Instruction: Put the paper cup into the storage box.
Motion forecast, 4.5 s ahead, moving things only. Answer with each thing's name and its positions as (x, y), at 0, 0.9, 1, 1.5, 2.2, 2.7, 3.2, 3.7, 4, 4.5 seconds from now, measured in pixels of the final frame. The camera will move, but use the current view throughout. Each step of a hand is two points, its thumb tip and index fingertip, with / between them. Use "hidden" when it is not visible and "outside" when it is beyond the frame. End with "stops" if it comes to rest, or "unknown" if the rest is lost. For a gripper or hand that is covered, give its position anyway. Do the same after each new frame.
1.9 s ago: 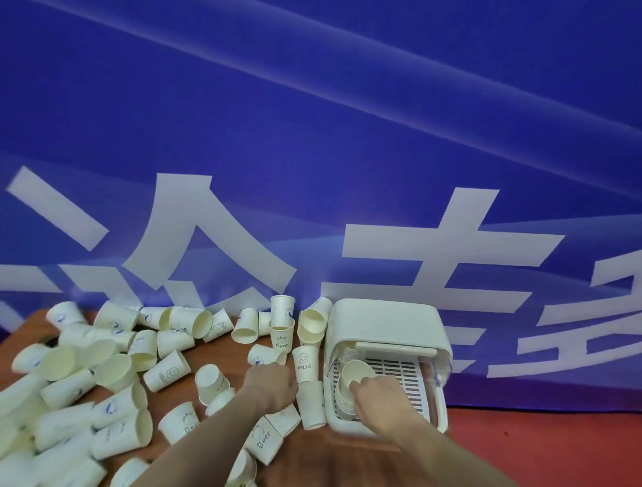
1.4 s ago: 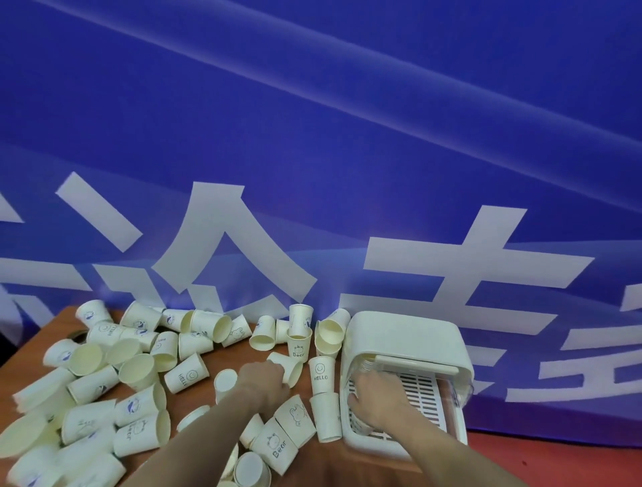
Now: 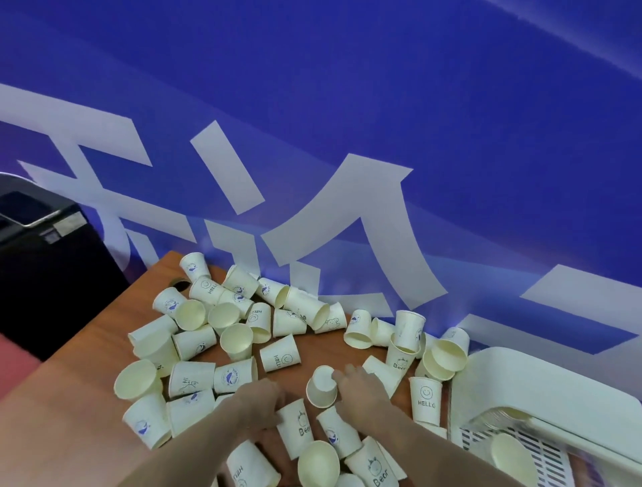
paper cup with Deer print: (295, 428) (300, 423) (300, 421) (305, 420) (345, 411) (456, 435) (563, 477) (548, 480) (549, 484) hidden
paper cup with HELLO print: (322, 387) (321, 389) (320, 382) (333, 402) (371, 427) (480, 467) outside outside outside (541, 466)
left hand: (279, 417)/(277, 410) (288, 413)/(282, 411) (290, 410)/(284, 409) (299, 408)/(291, 404) (346, 399)/(342, 390) (445, 418)/(433, 420) (544, 465)/(518, 456) outside/(518, 471) (535, 485)/(520, 456) (470, 455)/(453, 435)
right hand: (341, 396)/(334, 372) (323, 385)/(322, 366) (321, 380)/(324, 359) (331, 402)/(347, 365) (383, 424)/(388, 419) (484, 461)/(503, 474) outside outside outside (547, 478)/(547, 475)

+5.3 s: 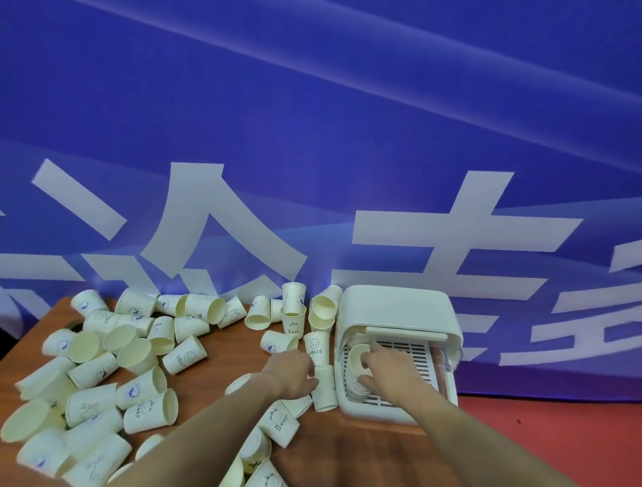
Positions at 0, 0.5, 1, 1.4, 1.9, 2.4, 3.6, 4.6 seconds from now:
white paper cup: (238, 412) (238, 412) (238, 412) (238, 412) (238, 412) (238, 412) (180, 430) (305, 352)
white paper cup: (228, 464) (228, 464) (228, 464) (228, 464) (228, 464) (228, 464) (219, 469) (340, 361)
left hand: (318, 377)/(311, 370) (351, 357)/(340, 367) (350, 355)/(356, 366) (348, 352)/(348, 360) (319, 342)/(314, 357) (244, 381)/(230, 387) (190, 448)/(184, 445) (306, 363)/(297, 363)
right hand: (359, 373)/(367, 363) (385, 353)/(390, 364) (380, 349)/(371, 362) (378, 351)/(371, 365) (361, 359)/(375, 373) (286, 373)/(287, 375) (220, 479)/(228, 475) (343, 372)/(350, 374)

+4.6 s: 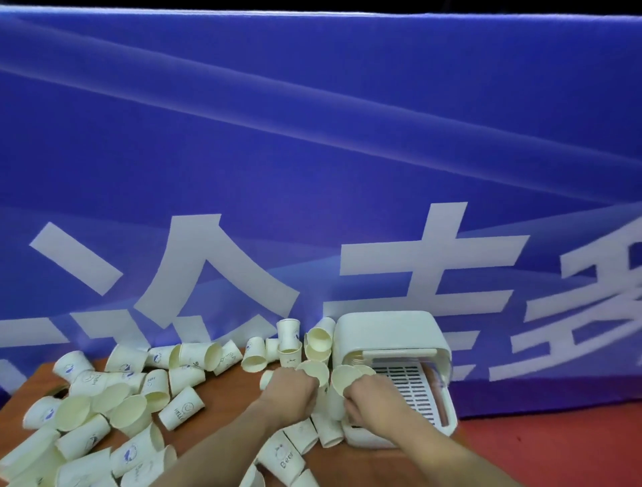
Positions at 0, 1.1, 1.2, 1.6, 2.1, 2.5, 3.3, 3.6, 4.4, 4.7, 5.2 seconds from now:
white paper cup: (313, 378) (403, 394) (402, 394) (401, 404) (402, 407) hidden hidden hidden hidden hidden hidden
white paper cup: (344, 387) (439, 386) (437, 383) (432, 378) (416, 380) (400, 400) (395, 407) stops
paper cup with blue logo: (251, 437) (251, 437) (251, 437) (251, 437) (251, 437) (251, 437) (251, 437) (251, 437) (248, 437) (251, 439) (244, 412)
left hand: (312, 392)/(303, 394) (400, 410)/(392, 414) (397, 407)/(392, 411) (396, 415)/(390, 414) (399, 422)/(381, 418) (363, 442)/(348, 438) (284, 427)/(276, 422) (235, 420)/(226, 421) (232, 426)/(219, 430) (237, 430)/(235, 435) (239, 409)/(234, 412)
right hand: (349, 394)/(355, 397) (441, 392)/(446, 400) (438, 388)/(443, 397) (433, 383)/(436, 393) (440, 442)/(445, 425) (419, 411)/(409, 413) (339, 412)/(346, 411) (295, 393)/(304, 391) (273, 387)/(286, 387) (278, 384)/(298, 383) (274, 383)/(281, 387)

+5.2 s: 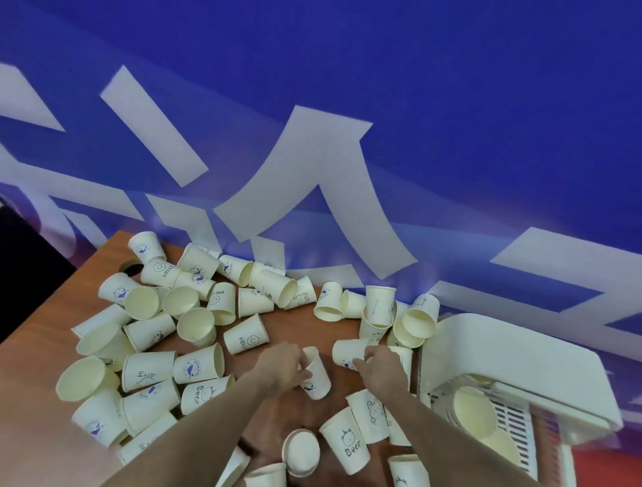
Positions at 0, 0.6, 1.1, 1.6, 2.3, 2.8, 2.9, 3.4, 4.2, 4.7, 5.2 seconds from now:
paper cup with blue logo: (314, 374) (362, 391) (419, 458) (541, 463) (523, 462) (523, 480) (523, 480) hidden hidden hidden hidden
paper cup with blue logo: (351, 354) (402, 385) (451, 462) (585, 486) outside (567, 459) (549, 453) (502, 445) stops
left hand: (310, 371)/(303, 369) (360, 390)/(353, 382) (424, 452)/(414, 433) (543, 483)/(518, 466) (515, 474)/(495, 464) (516, 469)/(495, 449) (514, 467)/(495, 451) (451, 480)/(436, 451) (372, 433)/(351, 435) (341, 427)/(324, 413) (340, 434)/(327, 432)
right hand: (355, 358)/(363, 365) (409, 396)/(416, 401) (471, 475)/(488, 482) outside outside outside outside (533, 486)/(516, 470) (443, 443)/(440, 427) (396, 420)/(387, 402) (379, 405)/(374, 392)

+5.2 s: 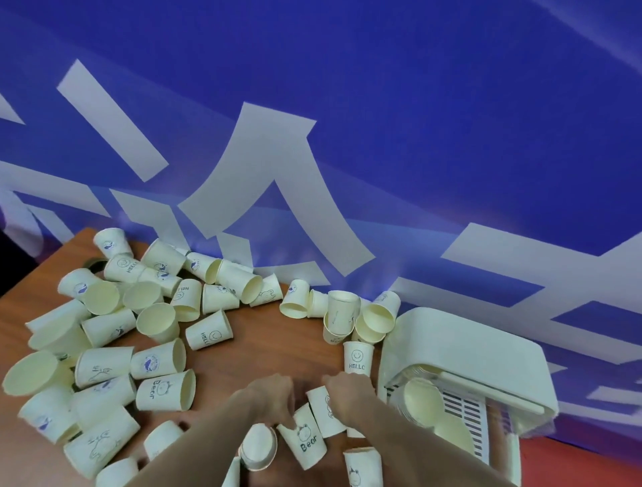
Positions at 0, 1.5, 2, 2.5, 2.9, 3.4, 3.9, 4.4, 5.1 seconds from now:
paper cup with Deer print: (303, 437) outside (502, 454) (474, 448) (478, 471) hidden hidden hidden hidden
paper cup with cat drawing: (325, 412) (463, 467) (552, 477) outside (498, 440) (454, 435) stops
paper cup with percent sign: (259, 446) (259, 446) (259, 446) (259, 446) (259, 446) (259, 446) (259, 446) (263, 454) (274, 432)
paper cup with Deer print: (364, 468) (364, 468) (364, 468) (364, 468) (364, 468) (364, 468) (364, 468) (359, 480) (354, 464)
left hand: (294, 426)/(282, 423) outside/(420, 480) (498, 464)/(475, 445) (469, 462)/(451, 446) (470, 446)/(457, 431) (406, 448)/(396, 439) (322, 433)/(310, 432) (283, 449)/(273, 414) (278, 430)/(275, 396)
right hand: (334, 398)/(331, 385) (473, 482)/outside outside outside (520, 471)/(520, 483) (491, 478)/(470, 464) (408, 457)/(406, 452) (360, 470)/(362, 441) (354, 462)/(365, 457)

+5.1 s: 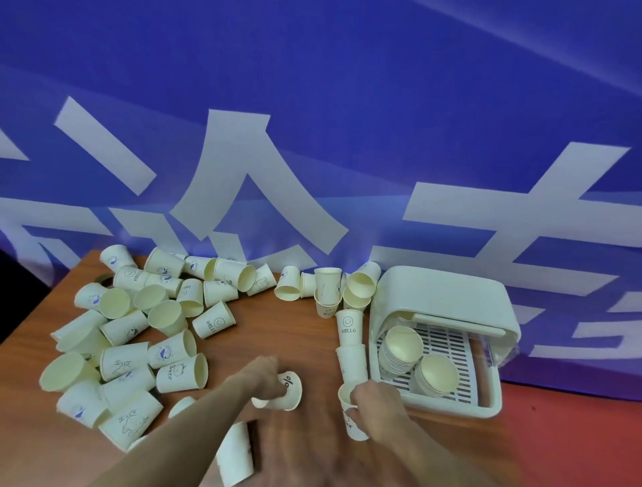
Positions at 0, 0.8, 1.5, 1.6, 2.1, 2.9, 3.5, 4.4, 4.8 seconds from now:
paper cup with percent sign: (280, 392) (346, 387) (430, 398) (446, 374) (456, 367) (448, 384) hidden hidden hidden
paper cup with Deer print: (354, 411) (372, 390) (453, 406) (471, 410) (509, 393) (473, 358) (436, 367) hidden hidden
left hand: (282, 387)/(277, 363) (336, 378)/(333, 377) (425, 387)/(413, 385) (443, 377)/(430, 375) (453, 379)/(436, 375) (438, 367)/(427, 357) (398, 378)/(387, 371) (358, 339)/(345, 333) (261, 329)/(251, 327)
right hand: (351, 403)/(361, 400) (372, 390)/(385, 398) (460, 398)/(483, 408) (477, 401)/(502, 412) (516, 397)/(522, 409) (483, 368)/(486, 379) (467, 390)/(451, 386) (408, 342)/(409, 335) (330, 323)/(331, 320)

